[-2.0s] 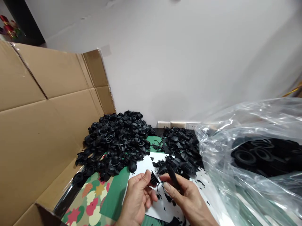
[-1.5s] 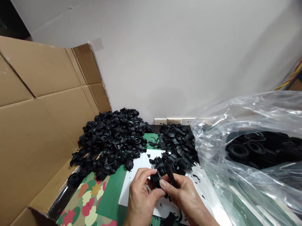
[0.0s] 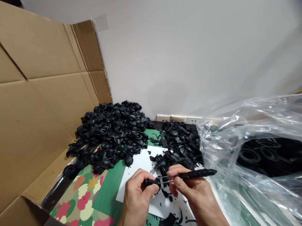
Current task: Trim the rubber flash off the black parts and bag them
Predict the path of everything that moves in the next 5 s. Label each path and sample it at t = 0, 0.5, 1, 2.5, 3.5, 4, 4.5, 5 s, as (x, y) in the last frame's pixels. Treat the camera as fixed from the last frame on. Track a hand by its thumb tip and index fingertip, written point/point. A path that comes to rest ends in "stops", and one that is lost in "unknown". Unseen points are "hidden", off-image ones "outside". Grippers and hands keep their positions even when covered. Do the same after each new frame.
black-handled tweezers: (188, 176) (189, 179) (191, 181) (198, 193) (186, 177) (191, 196) (192, 177) (206, 167)
black ribbed rubber boot: (151, 184) (150, 184) (152, 187) (158, 192) (155, 186) stops
left hand: (155, 184)/(156, 184) (155, 184)/(156, 185) (158, 189)/(160, 190) (162, 194)/(162, 193) (160, 188)/(161, 188) (166, 188)/(163, 191) (162, 186)/(162, 187) (164, 190)/(164, 189)
right hand: (172, 176)/(170, 174) (171, 181)/(169, 179) (171, 180)/(169, 183) (175, 180)/(170, 179) (170, 175)/(166, 176) (167, 187)/(162, 186) (172, 174)/(169, 178) (184, 163)/(182, 166)

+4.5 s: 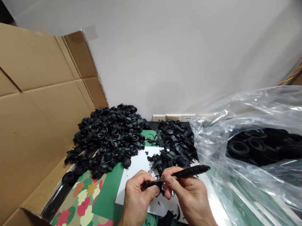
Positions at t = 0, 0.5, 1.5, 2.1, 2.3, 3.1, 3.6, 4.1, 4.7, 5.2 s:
black-handled tweezers: (184, 174) (197, 164) (182, 176) (180, 194) (198, 174) (179, 177) (199, 180) (192, 171) (182, 170) (179, 165)
black ribbed rubber boot: (151, 185) (152, 186) (151, 186) (150, 189) (154, 188) (152, 189) (154, 191) (154, 188) (152, 185) (151, 184)
left hand: (158, 186)/(158, 187) (159, 189)/(159, 188) (157, 189)/(157, 183) (162, 193)/(162, 193) (160, 192)/(159, 187) (163, 191)/(160, 188) (160, 197)/(160, 191) (159, 194)/(157, 186) (160, 192)/(153, 179) (159, 191)/(154, 178)
right hand: (165, 173)/(163, 177) (177, 161)/(176, 164) (163, 178)/(162, 178) (165, 183)/(160, 185) (176, 169)/(174, 169) (163, 179)/(161, 181) (176, 172)/(173, 172) (173, 170)/(170, 170) (169, 168)/(166, 171) (169, 166)/(168, 170)

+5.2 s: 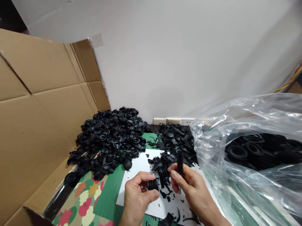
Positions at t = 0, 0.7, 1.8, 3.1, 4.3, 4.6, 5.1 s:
black-handled tweezers: (180, 167) (166, 171) hidden (165, 158) (162, 163) (161, 155) (175, 148)
black ribbed rubber boot: (152, 185) (156, 178) hidden hidden hidden hidden hidden
black ribbed rubber boot: hidden hidden hidden (152, 164) (149, 167) (149, 163) (145, 168)
cluster of black rubber parts with flash: (162, 168) (162, 168) (162, 168) (158, 174) (156, 175) (158, 177) (158, 173)
left hand: (160, 191)/(155, 179) (156, 179)/(150, 166) (152, 167)/(159, 167) (161, 168)/(157, 161) (161, 167)/(158, 166) (161, 166)/(157, 170) (149, 165)/(151, 172)
right hand: (170, 168)/(168, 172) (162, 178)/(166, 183) unknown

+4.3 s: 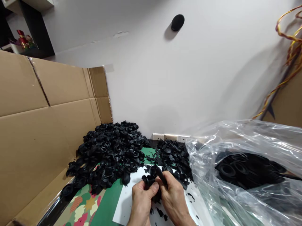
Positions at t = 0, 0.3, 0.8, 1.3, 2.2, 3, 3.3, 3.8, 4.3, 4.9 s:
black-handled tweezers: (162, 178) (161, 169) (173, 163) (164, 180) (177, 164) (181, 160) (175, 171) (166, 178) (165, 173) (175, 152)
black ribbed rubber boot: (150, 181) (149, 177) (146, 180) (151, 182) (154, 182) (152, 183) (148, 174) (154, 176) (155, 181) (149, 185)
cluster of black rubber parts with flash: (156, 190) (157, 192) (157, 187) (158, 194) (160, 204) (159, 201) (157, 198) (161, 207) (159, 206) (167, 170)
left hand: (160, 181)/(157, 180) (160, 181)/(157, 184) (149, 177)/(151, 185) (162, 192)/(161, 185) (157, 187)/(157, 185) (155, 185)/(154, 187) (153, 173)/(150, 175) (154, 173)/(154, 176) (157, 174)/(155, 177) (154, 185)/(153, 185)
right hand: (160, 178)/(158, 183) (157, 174)/(156, 178) (166, 163)/(165, 165) (158, 184)/(158, 187) (169, 165)/(170, 169) (177, 166)/(176, 170) (166, 171)/(163, 171) (162, 180)/(158, 180) (159, 177)/(161, 182) (171, 155)/(173, 159)

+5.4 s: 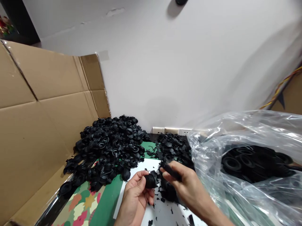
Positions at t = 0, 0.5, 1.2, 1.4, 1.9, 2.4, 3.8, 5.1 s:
black-handled tweezers: (172, 173) (155, 197) (183, 174) (184, 175) (166, 200) (188, 176) (177, 183) (178, 179)
black ribbed rubber boot: (150, 181) (153, 186) (148, 181) (149, 183) (155, 185) (152, 183) (153, 187) (158, 184)
left hand: (148, 175)/(148, 173) (159, 183)/(155, 185) (146, 176)/(151, 180) (146, 174)/(152, 178) (151, 180)/(155, 180) (153, 181)/(154, 175) (154, 184)/(152, 179) (160, 189)/(157, 176)
right hand: (166, 171)/(163, 176) (166, 184)/(162, 188) (174, 172)/(180, 182) (174, 174)/(180, 185) (165, 195)/(162, 200) (173, 174)/(180, 185) (164, 186)/(165, 192) (162, 179)/(170, 193)

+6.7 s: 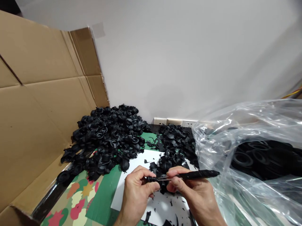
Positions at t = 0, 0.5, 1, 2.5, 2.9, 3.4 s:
black-handled tweezers: (189, 176) (186, 176) (205, 179) (187, 212) (200, 169) (194, 175)
black ribbed rubber boot: (151, 181) (152, 182) (158, 190) (154, 183) stops
left hand: (159, 185)/(158, 180) (158, 185)/(158, 181) (165, 191)/(164, 188) (165, 189)/(165, 189) (163, 190)/(162, 183) (160, 188)/(159, 182)
right hand: (171, 176)/(169, 174) (168, 176)/(167, 176) (179, 169)/(177, 169) (170, 185)/(163, 186) (178, 167)/(177, 169) (175, 177)/(174, 177)

